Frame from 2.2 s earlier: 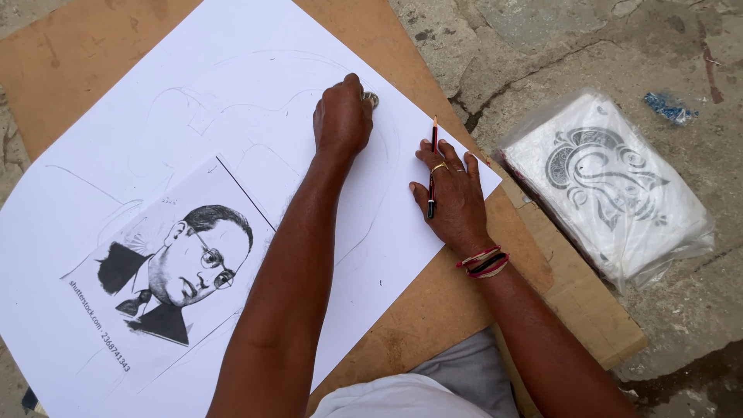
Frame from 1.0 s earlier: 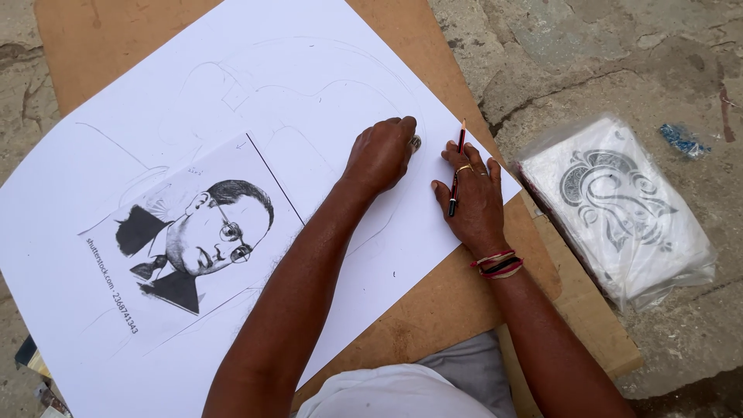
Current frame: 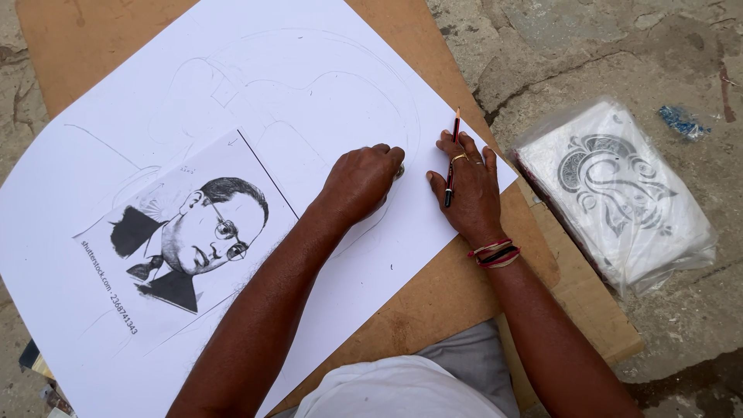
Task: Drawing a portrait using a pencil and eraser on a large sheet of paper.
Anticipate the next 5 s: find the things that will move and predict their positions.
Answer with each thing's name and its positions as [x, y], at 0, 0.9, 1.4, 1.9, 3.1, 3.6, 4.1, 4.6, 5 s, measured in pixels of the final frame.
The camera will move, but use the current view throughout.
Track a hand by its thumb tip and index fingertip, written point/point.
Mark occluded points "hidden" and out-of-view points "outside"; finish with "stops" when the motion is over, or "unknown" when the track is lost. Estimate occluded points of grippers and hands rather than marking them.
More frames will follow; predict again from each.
small worn grey eraser: [398, 171] [147, 339] [44, 404] [119, 379] [245, 322] [201, 327] [156, 344] [135, 371] [121, 387]
red and black pencil: [452, 158] [346, 278] [545, 198] [500, 159] [422, 207] [383, 274] [379, 287] [421, 289] [502, 235]
large white sketch sheet: [255, 181] [255, 181] [232, 226] [246, 219] [273, 187] [281, 169] [294, 170] stops
printed reference portrait: [188, 232] [188, 232] [198, 247] [227, 239] [339, 232] [275, 264] [248, 315] stops
left hand: [392, 171]/[384, 176] [153, 348]/[143, 338] [47, 412]/[36, 410] [120, 385]/[116, 381] [250, 326]/[255, 310] [204, 331]/[199, 318] [162, 347]/[149, 344] [138, 364]/[132, 360] [129, 367]/[133, 363]
right hand: [430, 176]/[444, 138] [347, 318]/[339, 280] [513, 204]/[535, 178] [504, 137]/[518, 126] [394, 213]/[411, 190] [362, 296]/[363, 264] [363, 322]/[357, 284] [408, 315]/[398, 280] [473, 257]/[481, 224]

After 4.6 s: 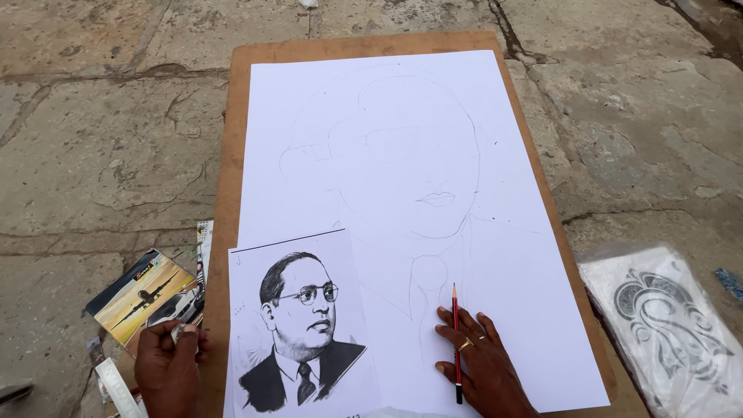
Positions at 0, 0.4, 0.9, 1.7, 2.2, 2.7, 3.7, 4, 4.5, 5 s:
small worn grey eraser: [181, 334] [169, 345] [176, 345] [220, 334] [216, 334] [230, 310] hidden hidden hidden hidden
red and black pencil: [456, 344] [542, 318] [497, 327] [508, 321] [591, 322] [598, 325] [595, 320] [555, 317] [441, 351] [452, 351]
large white sketch sheet: [397, 209] [397, 209] [397, 209] [390, 210] [390, 208] [393, 205] [384, 205] [377, 214] [385, 217] [385, 217]
printed reference portrait: [297, 319] [298, 321] [298, 321] [306, 323] [305, 320] [309, 304] [296, 305] [290, 310] [299, 313] [296, 314]
left hand: [187, 329]/[181, 323] [182, 329]/[184, 326] [191, 329]/[193, 328] [239, 321]/[228, 319] [236, 320]/[228, 316] [248, 301]/[237, 294] [293, 361]/[283, 335] [274, 343]/[265, 324] [259, 342]/[251, 329] [248, 355]/[240, 344]
right hand: [439, 364]/[437, 329] [510, 329]/[523, 301] [472, 340]/[482, 311] [483, 333]/[495, 306] [559, 317]/[582, 303] [568, 317]/[584, 304] [571, 316]/[576, 302] [525, 317]/[537, 296] [426, 371]/[420, 337] [436, 367]/[429, 337]

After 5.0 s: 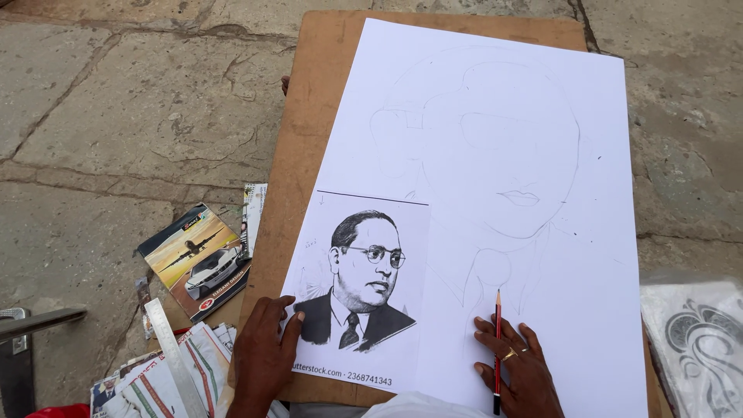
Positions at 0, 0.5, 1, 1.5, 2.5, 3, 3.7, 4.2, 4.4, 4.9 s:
red and black pencil: [498, 352] [489, 338] [493, 340] [494, 337] [491, 328] [492, 328] [495, 339] [492, 342] [493, 343] [493, 348]
printed reference portrait: [361, 284] [371, 278] [371, 278] [371, 278] [375, 266] [371, 273] [367, 270] [365, 274] stops
left hand: [300, 315]/[292, 304] [323, 324]/[318, 305] [297, 305]/[290, 293] [307, 300]/[297, 289] [387, 302]/[340, 260] [371, 316]/[334, 273] [315, 320]/[288, 279] [324, 339]/[294, 291] [316, 323]/[286, 284] [327, 313]/[303, 288]
right hand: [478, 364]/[475, 333] [473, 357]/[469, 329] [473, 353]/[473, 325] [474, 351]/[475, 323] [470, 342]/[473, 314] [471, 344]/[474, 315] [475, 352]/[477, 325] [474, 354]/[474, 328] stops

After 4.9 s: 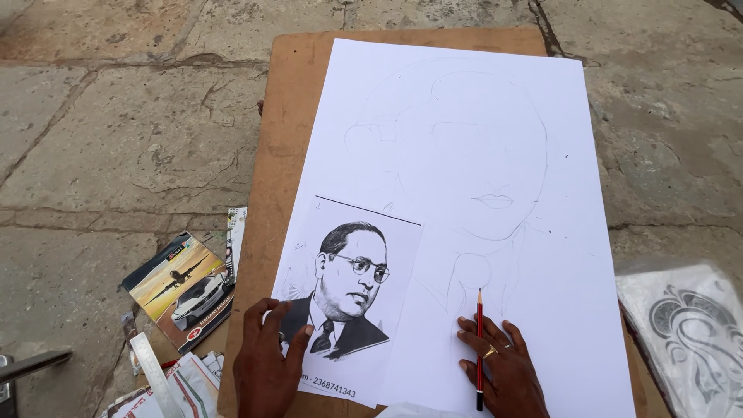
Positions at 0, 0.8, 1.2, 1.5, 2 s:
left hand: [310, 326]/[285, 303] [400, 345]/[392, 328] [400, 344]/[393, 328] [399, 348]/[391, 330] [399, 338]/[392, 321]

